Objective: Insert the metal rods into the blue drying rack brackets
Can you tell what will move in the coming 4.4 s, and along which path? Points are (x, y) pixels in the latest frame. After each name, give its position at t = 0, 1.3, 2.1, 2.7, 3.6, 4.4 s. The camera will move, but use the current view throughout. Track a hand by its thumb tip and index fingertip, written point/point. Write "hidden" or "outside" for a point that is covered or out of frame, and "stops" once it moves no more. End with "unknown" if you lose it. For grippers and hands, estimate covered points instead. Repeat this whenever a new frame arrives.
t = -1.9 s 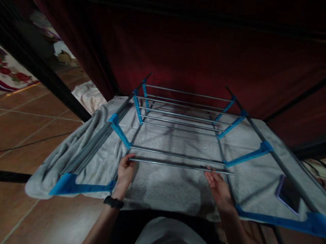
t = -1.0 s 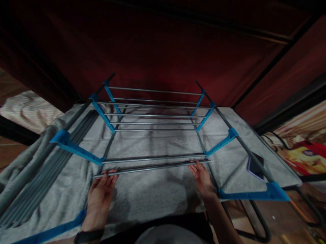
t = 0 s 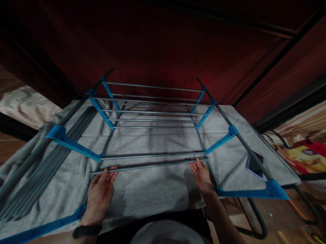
right hand: (197, 160)/(198, 164) (196, 161)/(197, 162) (196, 161)/(197, 162) (196, 162)/(198, 162) (199, 173)/(197, 168) (190, 193)/(187, 181)

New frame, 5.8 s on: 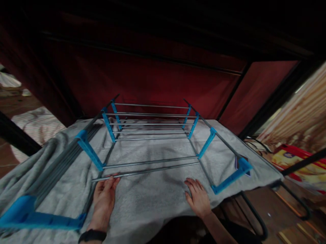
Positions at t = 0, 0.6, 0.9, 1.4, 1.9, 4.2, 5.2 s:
gray metal rod: (152, 170) (152, 170) (153, 170) (153, 168) (152, 169) (155, 160) (155, 166)
right hand: (187, 193)/(184, 183) (187, 194)/(184, 181) (189, 193)/(183, 182) (188, 187)/(185, 182) (186, 166)/(186, 169) (191, 151)/(193, 152) (190, 164)/(190, 161)

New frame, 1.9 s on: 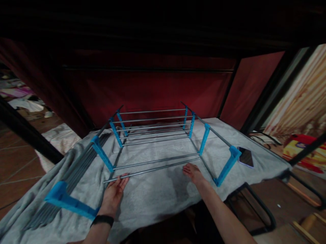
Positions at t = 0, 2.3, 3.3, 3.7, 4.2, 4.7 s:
gray metal rod: (156, 169) (157, 160) (159, 165) (153, 163) (155, 161) (145, 155)
right hand: (186, 162)/(188, 166) (190, 148)/(192, 149) (192, 162)/(192, 159) (186, 165)/(186, 162) (189, 167)/(189, 164) (174, 167)/(172, 168)

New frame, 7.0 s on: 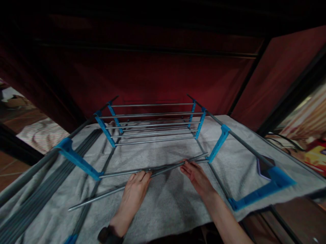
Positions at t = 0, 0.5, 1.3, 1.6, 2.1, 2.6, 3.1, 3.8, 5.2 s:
gray metal rod: (152, 175) (152, 175) (157, 176) (160, 177) (163, 176) (162, 177) (156, 176) (150, 177) (122, 138)
left hand: (149, 179)/(152, 176) (135, 182)/(143, 178) (115, 191)/(126, 186) (117, 191)/(128, 186) (122, 189)/(130, 187) (126, 188)/(132, 185) (128, 186)/(136, 184) (135, 185)/(141, 180) (156, 169)/(152, 168)
right hand: (187, 163)/(187, 163) (188, 162)/(189, 165) (192, 171)/(193, 168) (192, 170)/(194, 169) (194, 168)/(195, 168) (194, 169)/(193, 167) (192, 168)/(191, 166) (183, 166)/(182, 166) (166, 189)/(162, 185)

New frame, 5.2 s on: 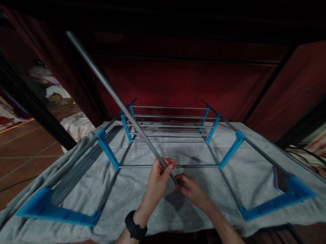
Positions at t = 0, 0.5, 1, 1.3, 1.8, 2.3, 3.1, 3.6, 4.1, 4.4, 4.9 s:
gray metal rod: (143, 134) (155, 160) (162, 163) (163, 165) (162, 166) (168, 170) (170, 170) (172, 170) (163, 169) (167, 167) (167, 165)
left hand: (172, 164)/(168, 163) (143, 154)/(144, 151) (150, 158)/(150, 161) (141, 165)/(141, 166) (140, 168)/(140, 168) (131, 169)/(130, 170) (127, 169)/(123, 170) (121, 168)/(115, 169) (116, 173)/(111, 171) unknown
right hand: (178, 185)/(173, 181) (205, 172)/(199, 168) (208, 170)/(203, 165) (197, 173)/(194, 168) (204, 166)/(205, 166) (209, 170)/(210, 170) (210, 171)/(210, 170) (211, 170)/(212, 169) (204, 165)/(206, 165) (205, 160)/(207, 161) (207, 158)/(209, 160)

